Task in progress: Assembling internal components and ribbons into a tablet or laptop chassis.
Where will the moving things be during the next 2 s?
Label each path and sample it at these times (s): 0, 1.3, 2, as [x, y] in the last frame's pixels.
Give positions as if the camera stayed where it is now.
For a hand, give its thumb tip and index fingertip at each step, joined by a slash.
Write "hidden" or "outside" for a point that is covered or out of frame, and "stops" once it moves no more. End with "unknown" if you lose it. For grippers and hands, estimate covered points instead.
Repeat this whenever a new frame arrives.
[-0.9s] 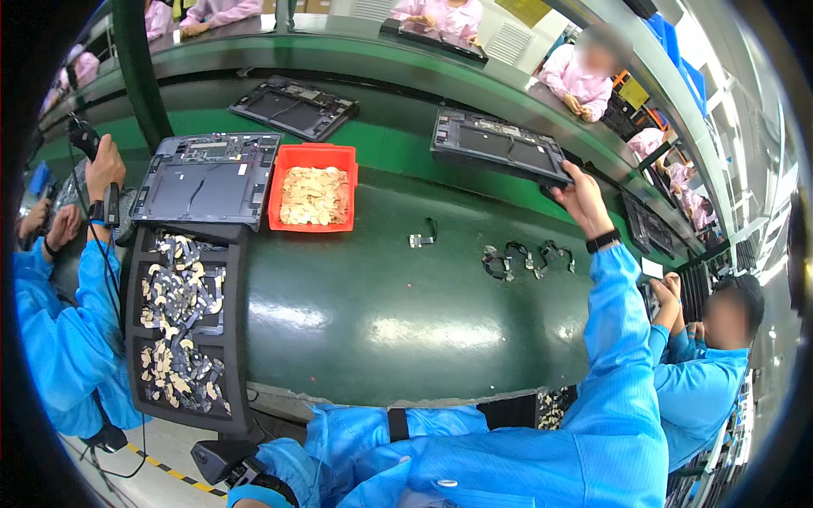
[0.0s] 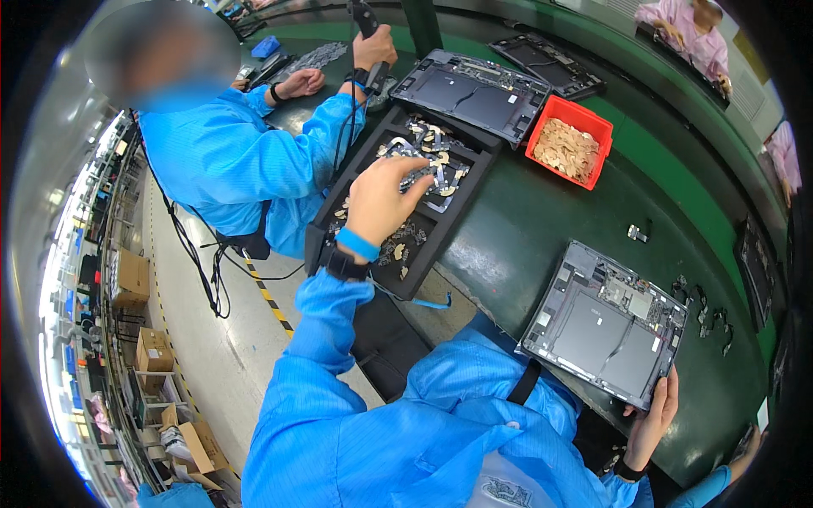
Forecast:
open dark gray laptop chassis: [605, 324] [612, 338] [612, 338]
small black ribbon cable: hidden [656, 247] [644, 258]
left hand: [431, 177]/[426, 166] [647, 245]/[656, 238] [636, 257]/[643, 245]
right hand: [666, 379]/[666, 361] [656, 267]/[652, 248] [647, 279]/[650, 256]

